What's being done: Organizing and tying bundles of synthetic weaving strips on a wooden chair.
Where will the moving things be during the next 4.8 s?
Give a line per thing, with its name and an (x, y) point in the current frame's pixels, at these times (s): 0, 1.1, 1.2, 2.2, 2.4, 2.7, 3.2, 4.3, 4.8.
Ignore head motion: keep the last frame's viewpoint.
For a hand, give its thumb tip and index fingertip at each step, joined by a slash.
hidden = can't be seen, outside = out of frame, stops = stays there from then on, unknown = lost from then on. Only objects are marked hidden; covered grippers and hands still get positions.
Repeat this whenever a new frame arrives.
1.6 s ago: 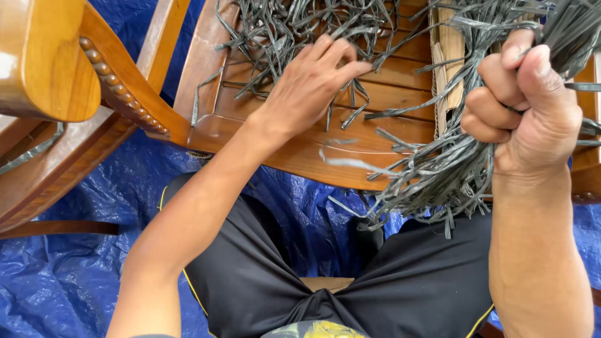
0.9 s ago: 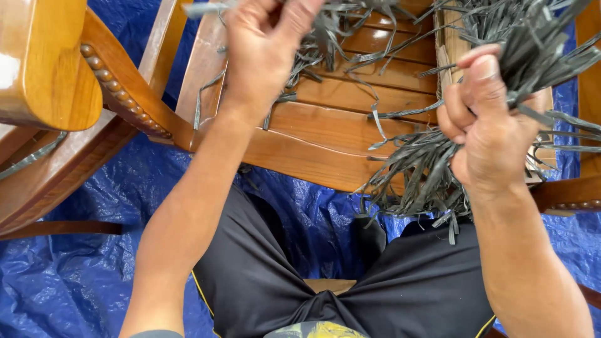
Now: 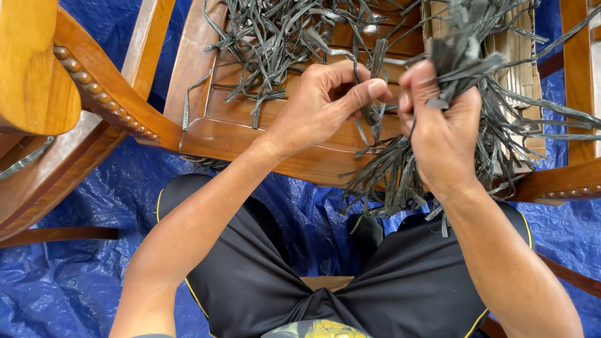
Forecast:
thick bundle of gray weaving strips: (434, 117) (513, 106) (509, 106) (446, 101) (452, 98) (461, 102) (412, 113) (528, 111) (494, 107)
left hand: (382, 88)/(382, 97) (340, 53)/(342, 42) (340, 54)/(347, 40) (370, 152)/(357, 146) (361, 188)/(349, 184) (342, 221)/(328, 215) (386, 136)/(378, 76) (359, 212)/(377, 173) (349, 49)/(338, 46)
right hand: (417, 70)/(404, 88) (560, 51)/(540, 93) (530, 44)/(533, 86) (455, 53)/(437, 45) (464, 50)/(453, 37) (479, 41)/(456, 34) (403, 81)/(387, 106) (595, 32)/(580, 66) (503, 50)/(498, 85)

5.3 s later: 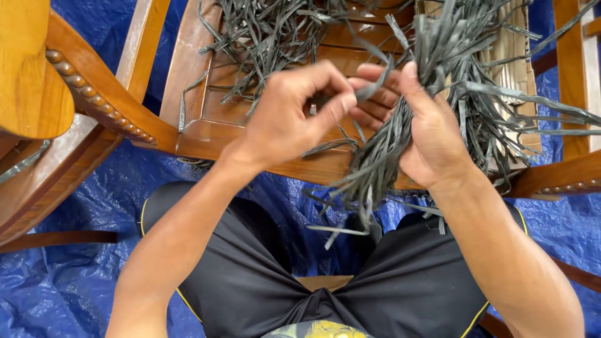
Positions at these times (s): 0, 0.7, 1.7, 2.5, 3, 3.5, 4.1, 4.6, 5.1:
thick bundle of gray weaving strips: (408, 108) (449, 103) (423, 105) (490, 93) (475, 87) (458, 93) (404, 98) (437, 92) (457, 90)
left hand: (347, 91)/(340, 94) (345, 175)/(333, 174) (382, 99)/(376, 111) unknown
right hand: (414, 62)/(368, 70) (459, 50)/(435, 64) (419, 69)/(392, 89) (548, 38)/(488, 68) (517, 35)/(474, 64) (457, 51)/(456, 80) (397, 65)/(386, 75) (441, 45)/(429, 49) (494, 28)/(451, 54)

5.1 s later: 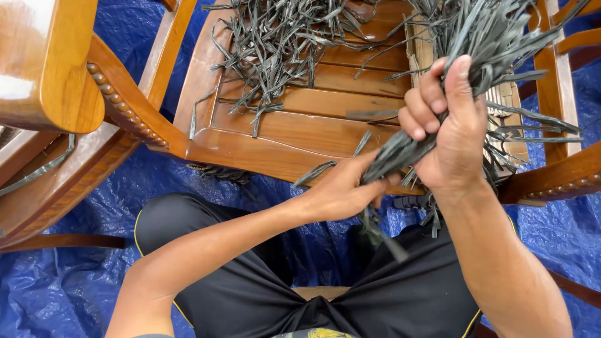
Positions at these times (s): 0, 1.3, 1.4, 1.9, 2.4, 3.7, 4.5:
thick bundle of gray weaving strips: (441, 113) (407, 128) (407, 124) (440, 112) (429, 124) (440, 102) (309, 125)
left hand: (398, 183)/(401, 158) (353, 79)/(347, 77) (365, 109)/(357, 105) (343, 176)/(343, 171) (322, 45)/(321, 43) (293, 209)/(289, 139) (315, 136)/(324, 131)
right hand: (470, 59)/(434, 81) (406, 85)/(390, 98) (405, 82)/(382, 82) (447, 66)/(428, 74) (415, 79)/(416, 98) (488, 15)/(443, 54) (325, 125)/(315, 122)

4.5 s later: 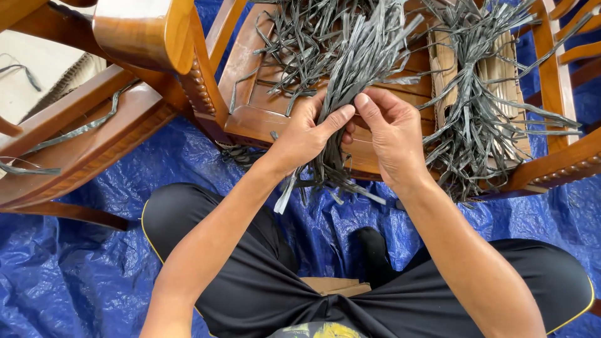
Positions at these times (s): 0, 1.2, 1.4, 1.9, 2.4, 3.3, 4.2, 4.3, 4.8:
thick bundle of gray weaving strips: (345, 99) (299, 74) (352, 97) (357, 104) (357, 112) (327, 95) stops
left hand: (350, 108)/(355, 107) (317, 48)/(318, 54) (366, 95)/(354, 85) (346, 112)/(346, 100) (367, 124)/(346, 77) (333, 104)/(339, 71) (326, 110)/(338, 77) stops
right hand: (360, 98)/(349, 97) (382, 95)/(377, 100) (351, 104)/(350, 112) (360, 103)/(353, 116) (371, 88)/(360, 97) (354, 108)/(342, 119) (361, 94)/(367, 98) (365, 94)/(373, 98) (356, 103)/(364, 104)

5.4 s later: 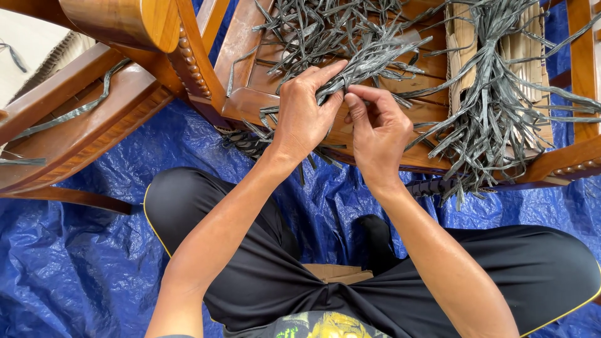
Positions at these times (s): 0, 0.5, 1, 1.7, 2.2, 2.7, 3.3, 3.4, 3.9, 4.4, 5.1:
thick bundle of gray weaving strips: (340, 83) (343, 82) (343, 78) (345, 86) (342, 81) (377, 96) (516, 94) (530, 72) stops
loose pile of gray weaving strips: (317, 26) (317, 26) (317, 26) (317, 26) (317, 26) (317, 26) (317, 26) (317, 26) outside outside outside
left hand: (341, 92)/(344, 58) (346, 88)/(346, 60) (341, 87)/(331, 65) (359, 92)/(346, 69) (320, 62)/(314, 65) (368, 100)/(360, 93) (331, 73)/(332, 54) (332, 71)/(332, 55) (305, 27)/outside (314, 24)/(308, 17) (294, 9)/outside
right hand: (350, 96)/(352, 90) (355, 90)/(361, 91) (365, 92)/(359, 95) (369, 88)/(365, 89) (370, 99)/(373, 96) (384, 96)/(374, 94) (517, 73)/(556, 50) (484, 51)/(519, 25) (324, 46)/(352, 40) outside outside

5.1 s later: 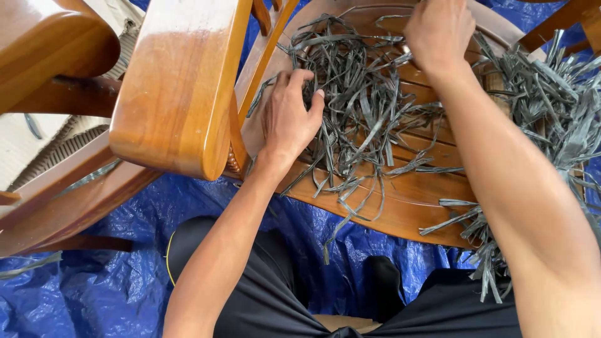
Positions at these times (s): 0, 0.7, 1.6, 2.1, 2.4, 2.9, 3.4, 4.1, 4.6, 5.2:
loose pile of gray weaving strips: (349, 99) (386, 145) stops
thin bunch of gray weaving strips: hidden hidden (430, 155) (520, 169) (506, 172) (502, 176) (490, 163) (511, 174) (456, 170) (523, 170)
left hand: (318, 92)/(308, 76) (343, 58)/(338, 50) (406, 170)/(390, 178) (425, 185)/(410, 166) (391, 108)/(379, 67) (361, 95)/(378, 78) (405, 175)/(394, 173) (419, 124)/(432, 100) (433, 118)/(429, 114) (428, 132)/(422, 127)

